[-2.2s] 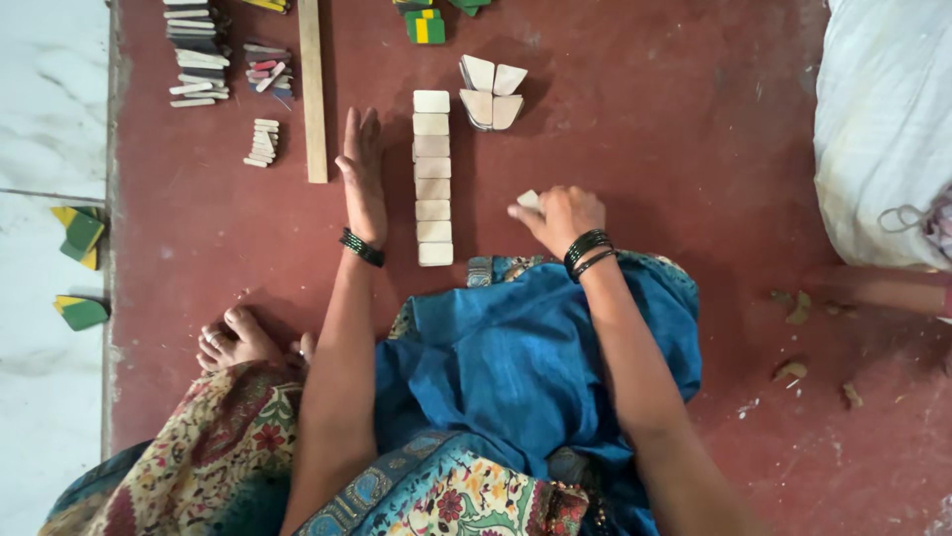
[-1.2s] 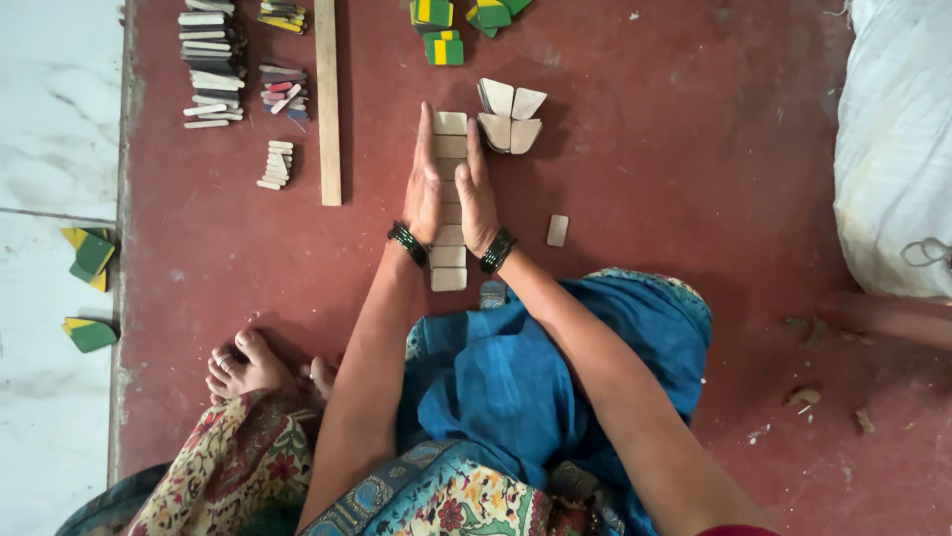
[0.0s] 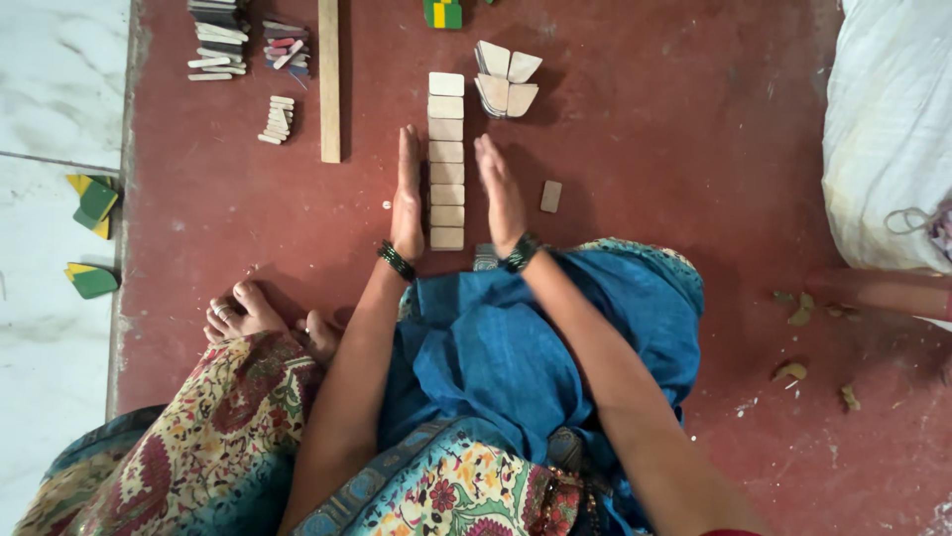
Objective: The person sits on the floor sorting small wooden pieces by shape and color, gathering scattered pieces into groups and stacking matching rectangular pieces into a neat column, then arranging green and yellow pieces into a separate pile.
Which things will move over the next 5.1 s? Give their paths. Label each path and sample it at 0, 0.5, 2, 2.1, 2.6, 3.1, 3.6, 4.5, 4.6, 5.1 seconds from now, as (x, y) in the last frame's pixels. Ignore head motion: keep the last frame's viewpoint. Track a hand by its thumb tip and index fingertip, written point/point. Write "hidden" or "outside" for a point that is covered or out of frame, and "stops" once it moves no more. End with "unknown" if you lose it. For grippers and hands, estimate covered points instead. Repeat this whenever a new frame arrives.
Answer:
plain rectangular wooden tile: (550, 197) hidden (429, 59) (426, 57) stops
green tile with yellow stripe: (443, 15) (443, 15) (443, 15) (443, 15) (443, 15) (440, 14) (439, 30) (439, 64) (438, 65) (427, 49)
left hand: (408, 196)/(402, 129) (388, 123)/(375, 82) (422, 156)/(384, 100) (422, 156)/(383, 100) (427, 159)/(385, 102) (428, 160)/(386, 103) (423, 156)/(385, 101) (429, 154)/(386, 101) stops
right hand: (495, 156)/(483, 129) (512, 218)/(530, 179) (434, 36)/(425, 40) (433, 44)/(426, 45) (432, 18)/outside (425, 27)/outside (426, 25)/(426, 11) (461, 60)/(412, 56) (458, 57)/(415, 59) (439, 38)/(400, 42)

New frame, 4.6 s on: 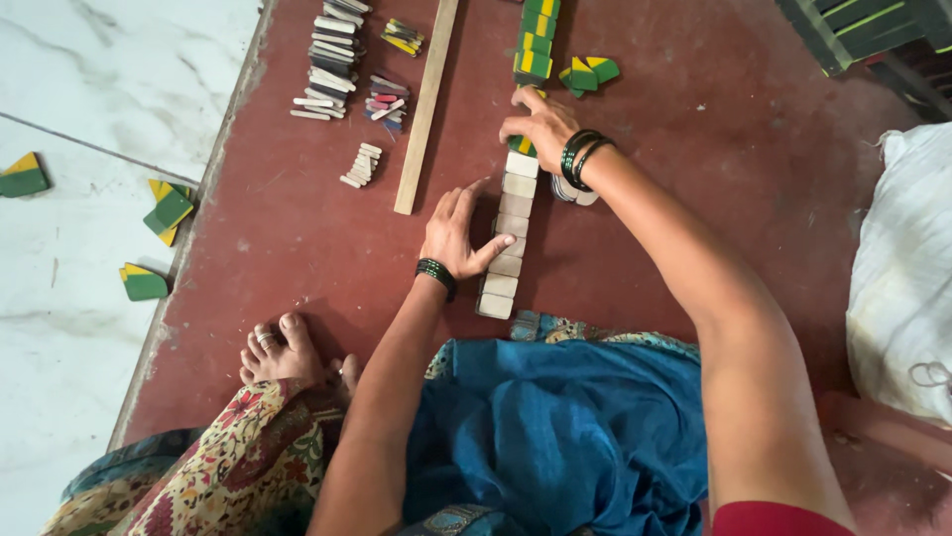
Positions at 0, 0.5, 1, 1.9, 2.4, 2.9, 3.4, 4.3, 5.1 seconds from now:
green tile with yellow stripe: (522, 144) (518, 130) (518, 126) (517, 122) (517, 122) (517, 114) (527, 95) stops
right hand: (548, 145)/(509, 140) (535, 127)/(499, 123) (516, 142)/(502, 112) (535, 111)/(539, 104) (535, 121)/(537, 93) (512, 133)/(518, 102) (521, 112)/(550, 70) (536, 76)/(545, 51) (532, 100)/(541, 78)

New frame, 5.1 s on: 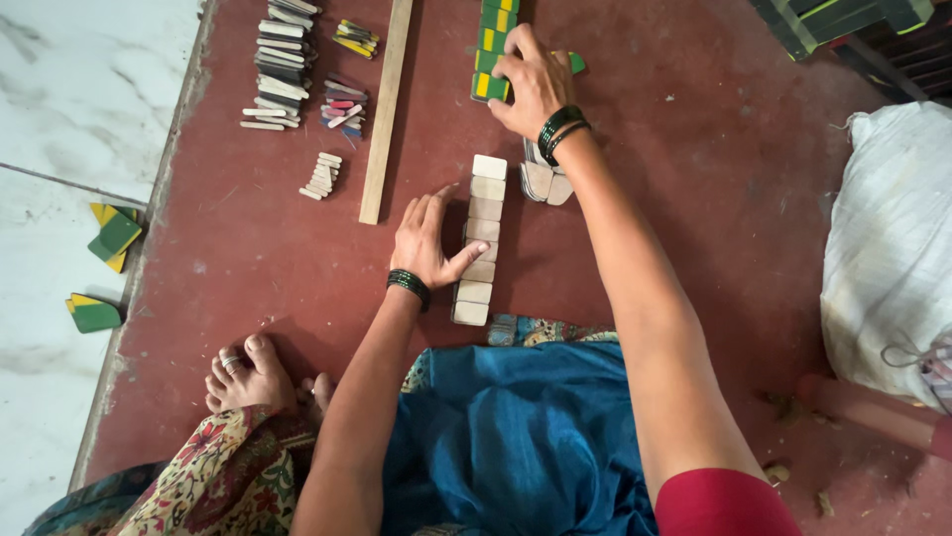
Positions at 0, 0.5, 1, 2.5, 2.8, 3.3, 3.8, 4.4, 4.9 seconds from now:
bunch of green and yellow wedge pieces: (573, 63) (573, 63) (573, 63) (627, 211) (621, 206) (617, 197) stops
small stack of green and yellow wedge pieces: (115, 235) (115, 235) (115, 235) (115, 235) (115, 235) (115, 235) hidden hidden (236, 252)
green wedge pieces with yellow tips: (94, 313) (94, 313) (94, 313) (94, 313) (94, 313) (94, 313) (89, 310) (69, 340) outside
left hand: (487, 244)/(451, 185) (488, 243)/(451, 183) (490, 244)/(452, 183) (487, 243)/(464, 207) (355, 210)/(357, 151) (129, 378)/(119, 312) (124, 308)/(86, 259) (101, 338)/(90, 314) outside
right hand: (494, 101)/(501, 79) (494, 103)/(496, 73) (580, 42)/(578, 31) (636, 236)/(647, 223) (630, 230)/(638, 217) (433, 262)/(428, 254) (40, 235)/outside (63, 232)/(22, 212) (213, 269)/(222, 249)

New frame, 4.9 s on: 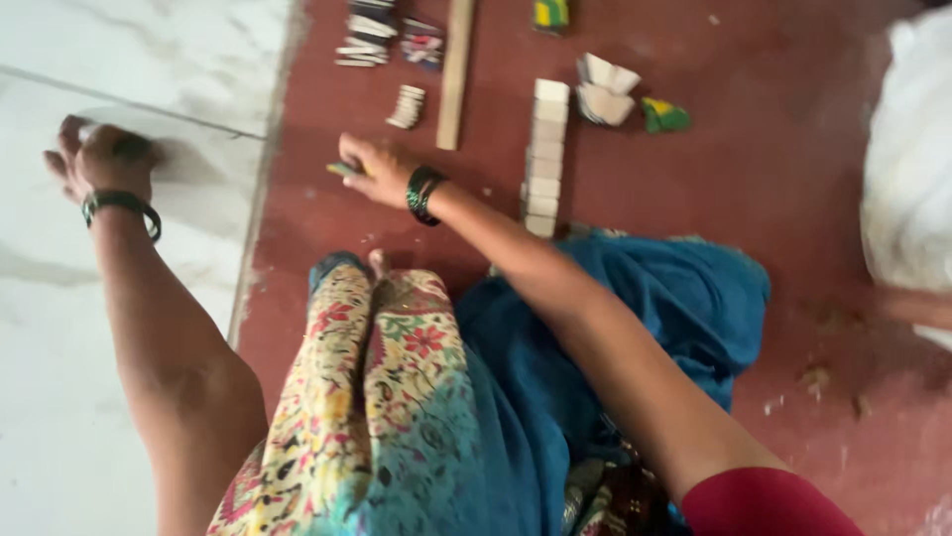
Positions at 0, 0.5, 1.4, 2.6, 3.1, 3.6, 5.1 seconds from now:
small stack of green and yellow wedge pieces: (347, 170) (603, 150) (656, 162) (656, 162) hidden hidden hidden
green wedge pieces with yellow tips: (129, 147) (229, 175) (648, 193) (648, 193) (648, 193) hidden hidden
green and yellow wedge piece: (129, 147) (230, 175) (672, 215) stops
green and yellow wedge piece: hidden hidden hidden (730, 162) (760, 131) (760, 116) (720, 109)
left hand: (150, 125)/(141, 114) (271, 184)/(251, 165) (612, 185)/(607, 149) (601, 270)/(616, 227) (699, 133)/(729, 111) (713, 129)/(725, 89) (659, 209)/(677, 198)
right hand: (342, 176)/(349, 157) (614, 162)/(622, 146) (701, 155)/(696, 132) (735, 148)/(728, 143) (770, 127)/(770, 115) (758, 125)/(762, 108) (697, 122)/(722, 92)

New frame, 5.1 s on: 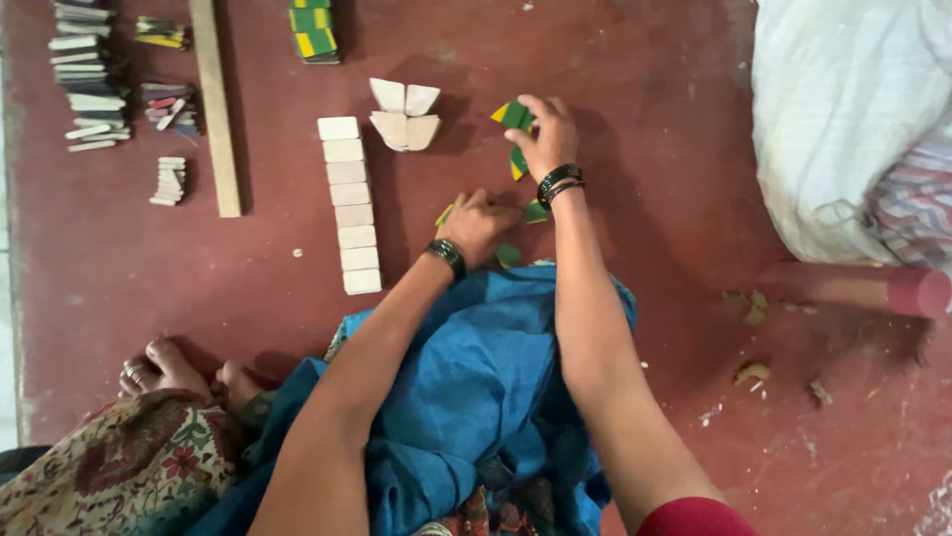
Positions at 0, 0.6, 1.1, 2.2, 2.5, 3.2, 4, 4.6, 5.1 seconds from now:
bunch of green and yellow wedge pieces: hidden (483, 231) (483, 231) (483, 231) (483, 231) (483, 231) (454, 189) (448, 197) (448, 197)
green and yellow wedge piece: (513, 115) (468, 126) (467, 127) (469, 116) (468, 117) (458, 115) stops
green and yellow wedge piece: (534, 213) (534, 213) (534, 213) (534, 213) (534, 213) (534, 213) (537, 218) (514, 165) (479, 112)
left hand: (497, 235)/(513, 219) (458, 219)/(453, 203) (470, 217)/(455, 199) (472, 217)/(453, 200) (471, 217)/(451, 201) (478, 246)/(455, 183) (473, 216)/(474, 195) (433, 193)/(427, 163) (432, 190)/(432, 165)
right hand: (506, 132)/(520, 93) (463, 140)/(465, 98) (463, 140)/(456, 98) (476, 131)/(477, 94) (463, 132)/(473, 93) (539, 187)/(551, 162) (535, 210)/(547, 194) (517, 171)/(520, 153) (487, 109)/(489, 94)

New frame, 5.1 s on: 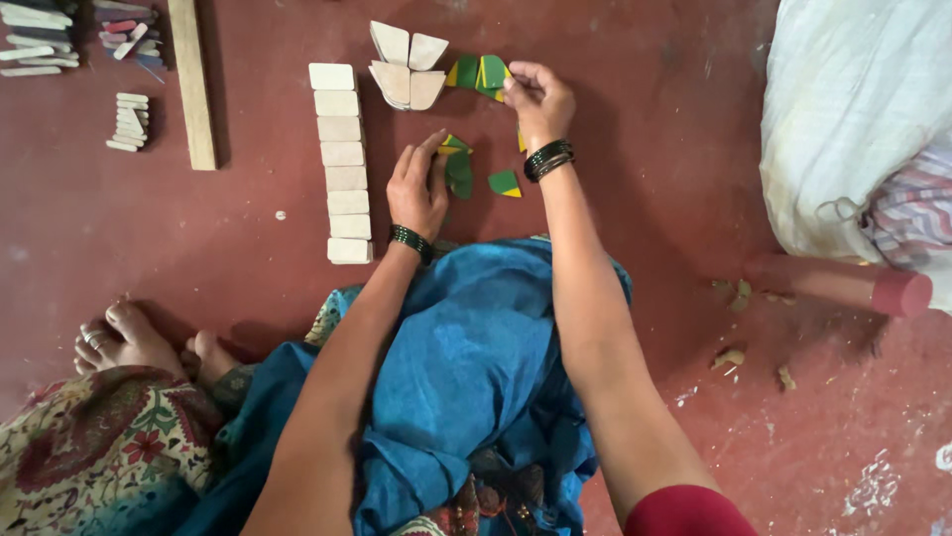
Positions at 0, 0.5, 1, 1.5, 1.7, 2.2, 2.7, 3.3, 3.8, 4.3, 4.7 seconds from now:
green and yellow wedge piece: hidden (450, 160) (447, 155) (441, 147) (441, 137) (491, 78) (478, 73) (476, 72) (476, 76) stops
left hand: (438, 157)/(441, 129) (427, 151)/(433, 126) (424, 148)/(427, 125) (415, 143)/(416, 133) (422, 145)/(416, 141) (437, 148)/(418, 136) (439, 148)/(418, 135) (441, 148)/(421, 137) (440, 149)/(421, 138) (441, 149)/(423, 139) (434, 151)/(418, 139)
right hand: (503, 70)/(507, 53) (480, 103)/(500, 58) (478, 94)/(498, 58) (443, 155)/(450, 130) (444, 146)/(441, 110) (484, 96)/(484, 62) (460, 82)/(460, 28) (457, 85)/(459, 14) (457, 100)/(463, 29) (467, 100)/(473, 31) (479, 104)/(489, 47)

